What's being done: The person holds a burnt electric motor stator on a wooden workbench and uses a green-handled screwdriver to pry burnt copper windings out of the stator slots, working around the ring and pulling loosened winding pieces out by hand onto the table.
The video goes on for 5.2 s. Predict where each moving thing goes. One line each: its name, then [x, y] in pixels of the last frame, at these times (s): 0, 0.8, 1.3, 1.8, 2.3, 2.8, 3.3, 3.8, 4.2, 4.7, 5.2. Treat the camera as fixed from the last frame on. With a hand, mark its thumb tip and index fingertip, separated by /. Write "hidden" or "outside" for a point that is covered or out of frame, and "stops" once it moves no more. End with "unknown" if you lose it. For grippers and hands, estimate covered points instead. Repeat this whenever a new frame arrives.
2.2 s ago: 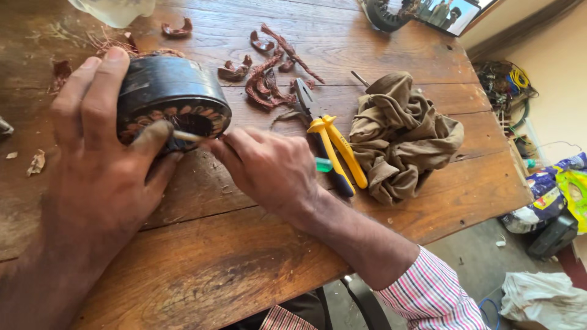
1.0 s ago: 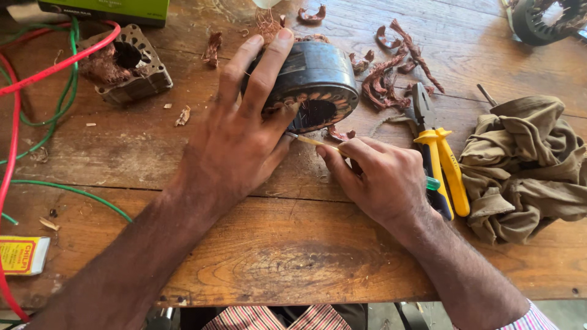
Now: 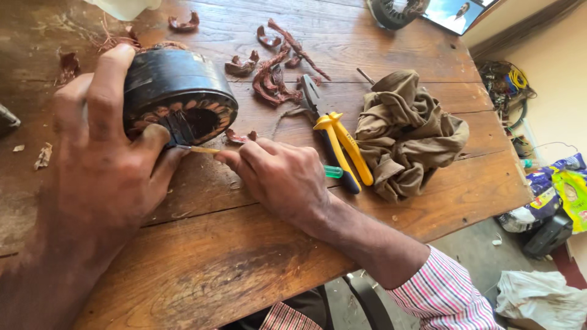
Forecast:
black motor stator with copper windings: [179, 96] [196, 94] [198, 92] [187, 91] [178, 90] [176, 93] [184, 96] [180, 98] [175, 97] [184, 96] [184, 94]
green-handled screwdriver: [260, 159] [270, 160] [275, 152] [265, 144] [258, 143] [260, 144] [264, 150] [262, 142] [263, 135] [259, 129] [255, 129]
left hand: [183, 153]/[157, 129] [190, 154]/[171, 131] [193, 155]/[173, 127] [182, 145]/[173, 122] [179, 135]/[160, 118] [180, 139]/[153, 122] [188, 156]/[169, 131] [186, 157]/[163, 137] [173, 155]/[145, 160] [185, 133]/[156, 70] [189, 151]/[174, 75]
right hand: [222, 162]/[248, 164] [229, 159]/[252, 158] [232, 149]/[252, 148] [231, 140]/[254, 144] [223, 144]/[240, 141] [224, 147]/[245, 142] [228, 151]/[245, 145] [233, 144]/[249, 141] [233, 136]/[249, 133] [228, 130]/[246, 126] [224, 132]/[241, 128]

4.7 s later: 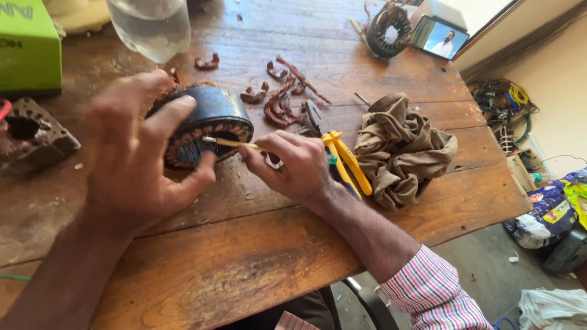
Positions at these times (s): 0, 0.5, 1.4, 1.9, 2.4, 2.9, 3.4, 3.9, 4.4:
black motor stator with copper windings: [206, 124] [205, 122] [226, 100] stops
green-handled screwdriver: [269, 149] [265, 150] [287, 186] [322, 170] [301, 190] [303, 185] [297, 191] [309, 178] [306, 180]
left hand: [206, 154]/[186, 104] [207, 171]/[199, 106] [229, 148]/[219, 83] [229, 148]/[219, 80] [230, 153]/[221, 85] [232, 151]/[222, 85] stops
right hand: [242, 151]/[257, 148] [238, 153]/[253, 149] [265, 170]/[253, 154] [277, 149]/[265, 147] [266, 169]/[253, 155] [264, 164]/[251, 152] [260, 174]/[246, 155] [265, 162]/[250, 149] [268, 159]/[253, 141]

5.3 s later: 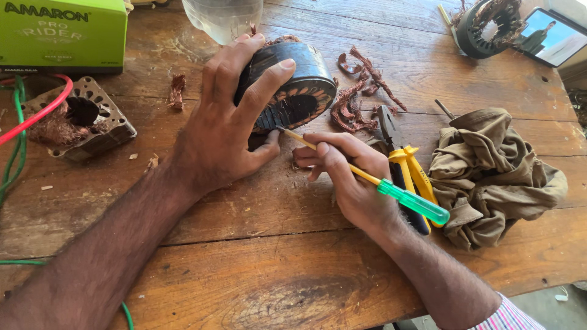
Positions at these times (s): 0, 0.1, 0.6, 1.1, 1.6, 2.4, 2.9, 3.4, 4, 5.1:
black motor stator with copper windings: [289, 85] [288, 85] [291, 85] [285, 87] [267, 89] [274, 85] stops
green-handled screwdriver: [363, 174] [362, 174] [353, 188] [363, 183] [344, 179] [350, 145] [348, 137] [330, 130] [337, 142] [338, 144]
left hand: [280, 131]/[288, 66] [279, 131]/[286, 67] [282, 135]/[293, 82] [276, 126]/[276, 78] [269, 120]/[251, 79] [254, 97]/[254, 47] [259, 91]/[259, 41] [246, 95]/[256, 41] [249, 93]/[250, 41] [253, 96]/[247, 44]
right hand: [324, 147]/[308, 136] [322, 147]/[305, 136] [318, 154]/[315, 138] [330, 145]/[327, 146] [307, 152]/[312, 143] [326, 131]/[307, 138] [330, 122]/[304, 137] [325, 120]/[299, 136] [322, 131]/[300, 146] [323, 130]/[302, 146]

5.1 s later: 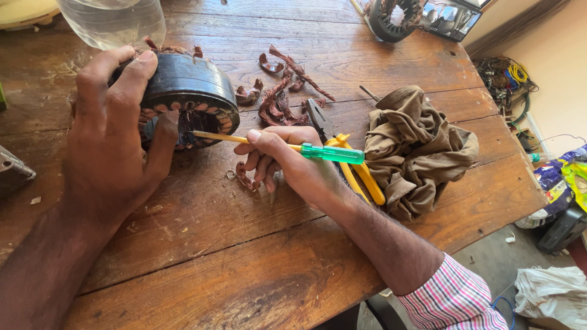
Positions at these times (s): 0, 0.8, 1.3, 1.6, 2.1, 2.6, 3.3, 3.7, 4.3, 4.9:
black motor stator with copper windings: [188, 99] [187, 99] [187, 101] [187, 100] [187, 100] [192, 98] [201, 96] [197, 96] [190, 100] [189, 101]
green-handled screwdriver: [275, 145] [275, 143] [275, 144] [270, 148] [278, 147] [286, 109] [286, 92] [286, 111] [276, 161] [275, 154]
left hand: [171, 112]/[146, 59] [182, 122]/[145, 56] [180, 122]/[146, 58] [181, 124]/[147, 55] [186, 130]/[149, 54] [208, 146]/[175, 59] [215, 144]/[185, 57] [214, 142]/[177, 60] [202, 145]/[159, 64] [203, 144]/[154, 63]
right hand: [256, 134]/[241, 154] [256, 131]/[238, 153] [256, 131]/[237, 154] [247, 138]/[231, 150] [255, 143]/[242, 140] [256, 111]/[256, 125] [262, 96]/[262, 113] [264, 109]/[262, 124] [248, 148]/[251, 151] [248, 142]/[242, 150]

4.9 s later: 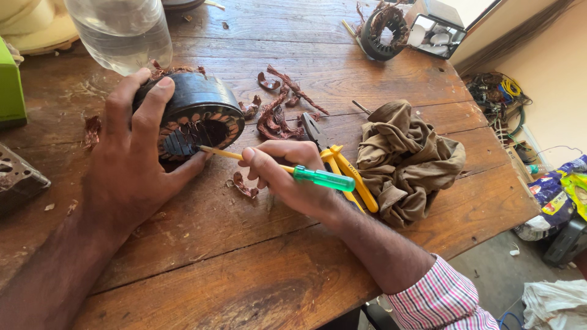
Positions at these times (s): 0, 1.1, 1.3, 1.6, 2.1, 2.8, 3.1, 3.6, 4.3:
green-handled screwdriver: [275, 166] [282, 150] [281, 146] [288, 150] [291, 149] [295, 142] [286, 147] [297, 164] [295, 181]
left hand: [207, 156]/[165, 83] [199, 144]/[168, 83] [199, 143]/[167, 84] [201, 141]/[169, 87] [199, 143]/[166, 91] [200, 145]/[166, 95] [203, 147]/[167, 95] [210, 162]/[179, 95] [212, 161]/[187, 92]
right hand: [250, 155]/[244, 162] [270, 136]/[249, 155] [272, 131]/[249, 150] [270, 135]/[256, 154] [269, 136]/[257, 152] [284, 127]/[269, 147] [270, 135]/[263, 151] [268, 150]/[264, 151] [261, 168]/[260, 164]

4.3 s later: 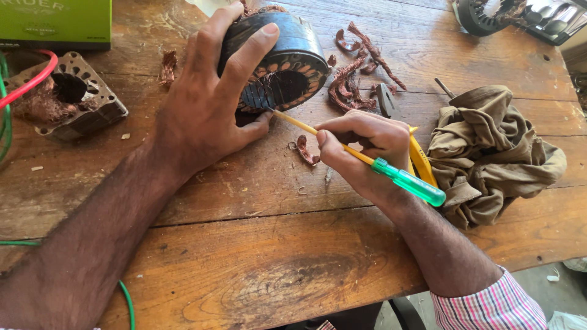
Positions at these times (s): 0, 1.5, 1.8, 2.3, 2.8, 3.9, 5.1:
green-handled screwdriver: [357, 154] [346, 134] [342, 139] [353, 159] [376, 158] hidden [499, 252]
left hand: [272, 117]/[271, 33] [263, 121]/[257, 31] [264, 114]/[256, 33] [266, 107]/[261, 28] [273, 94]/[265, 28] [258, 85]/[263, 62] [257, 85]/[265, 59]
right hand: [322, 134]/[322, 129] [327, 114]/[298, 135] [326, 117]/[300, 130] [343, 127]/[326, 118] [356, 115]/[346, 98] outside [490, 195]/[472, 179]

